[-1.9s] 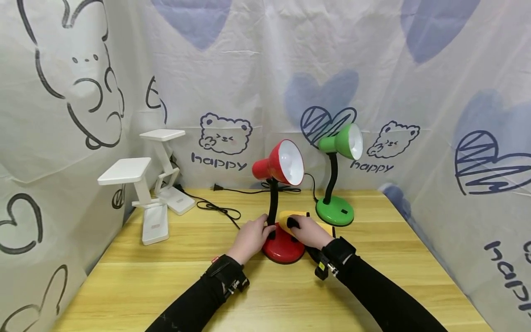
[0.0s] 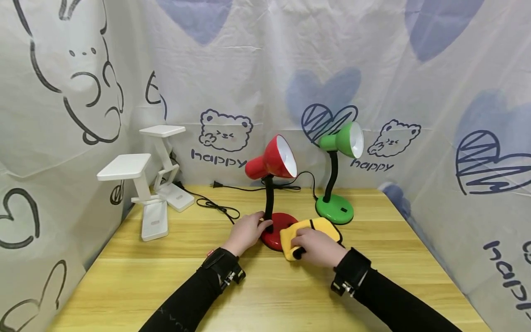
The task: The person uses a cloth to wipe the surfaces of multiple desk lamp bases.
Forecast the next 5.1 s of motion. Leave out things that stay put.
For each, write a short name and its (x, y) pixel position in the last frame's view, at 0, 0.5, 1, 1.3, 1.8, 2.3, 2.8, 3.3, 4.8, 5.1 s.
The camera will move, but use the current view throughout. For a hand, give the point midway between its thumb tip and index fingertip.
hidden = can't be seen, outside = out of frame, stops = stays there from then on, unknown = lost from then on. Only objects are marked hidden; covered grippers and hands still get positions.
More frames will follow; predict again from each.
yellow cloth with black trim: (312, 231) (317, 215) (320, 233) (300, 240) (296, 240) (309, 236) (318, 224) (323, 230) (300, 244) (312, 239)
right hand: (293, 253) (307, 232) (295, 250) (270, 254) (261, 253) (279, 254) (302, 242) (300, 246) (267, 263) (287, 260)

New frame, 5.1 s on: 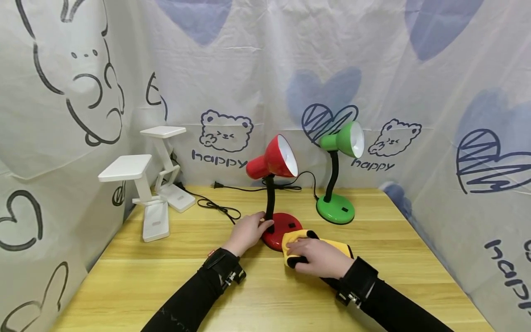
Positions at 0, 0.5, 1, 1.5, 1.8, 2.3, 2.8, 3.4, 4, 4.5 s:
yellow cloth with black trim: (313, 239) (320, 229) (318, 240) (289, 243) (290, 242) (300, 253) (294, 237) (290, 234) (302, 249) (293, 238)
right hand: (288, 260) (305, 236) (296, 256) (258, 263) (260, 261) (285, 243) (277, 217) (270, 217) (286, 241) (276, 215)

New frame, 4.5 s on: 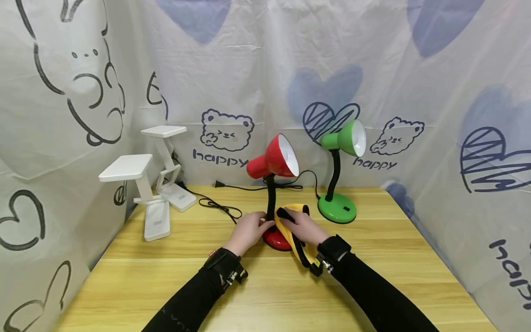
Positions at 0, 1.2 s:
right hand: (277, 214) (282, 234)

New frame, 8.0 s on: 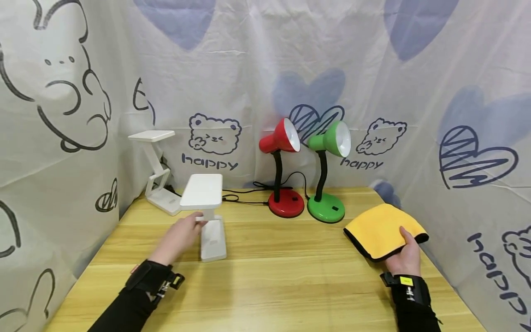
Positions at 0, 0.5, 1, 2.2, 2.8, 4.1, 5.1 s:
yellow cloth with black trim: hidden hidden hidden (284, 243) (287, 230) (284, 244) (283, 231)
white folding desk lamp: (207, 216) (255, 213) (267, 214) (268, 211) (269, 207) (267, 199) (268, 199)
left hand: (199, 218) (246, 215) (260, 216) (261, 215) (263, 216) (262, 209) (263, 209)

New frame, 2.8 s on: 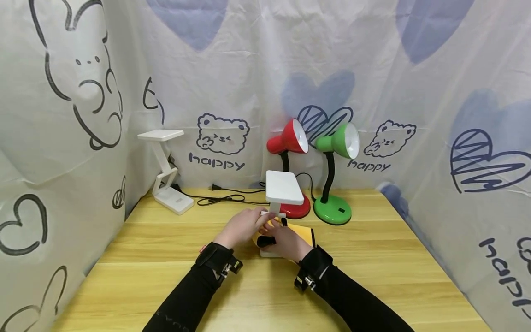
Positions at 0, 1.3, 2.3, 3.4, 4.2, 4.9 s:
yellow cloth with black trim: (294, 231) (291, 245) (290, 232) (292, 230) (291, 237) (289, 241)
right hand: (257, 241) (260, 258) (258, 245) (260, 242) (260, 249) (262, 252)

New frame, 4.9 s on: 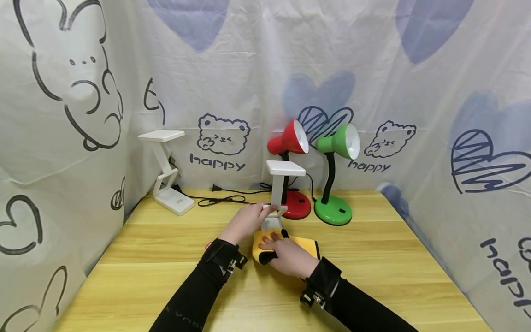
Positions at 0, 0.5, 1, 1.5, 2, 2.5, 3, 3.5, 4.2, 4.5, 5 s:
yellow cloth with black trim: (290, 242) (293, 227) (292, 235) (291, 252) (289, 244) (293, 227) (290, 238) (290, 251) (293, 227) (294, 228) (292, 247)
right hand: (263, 253) (259, 233) (260, 247) (264, 266) (261, 253) (261, 234) (261, 249) (262, 264) (262, 234) (262, 235) (268, 258)

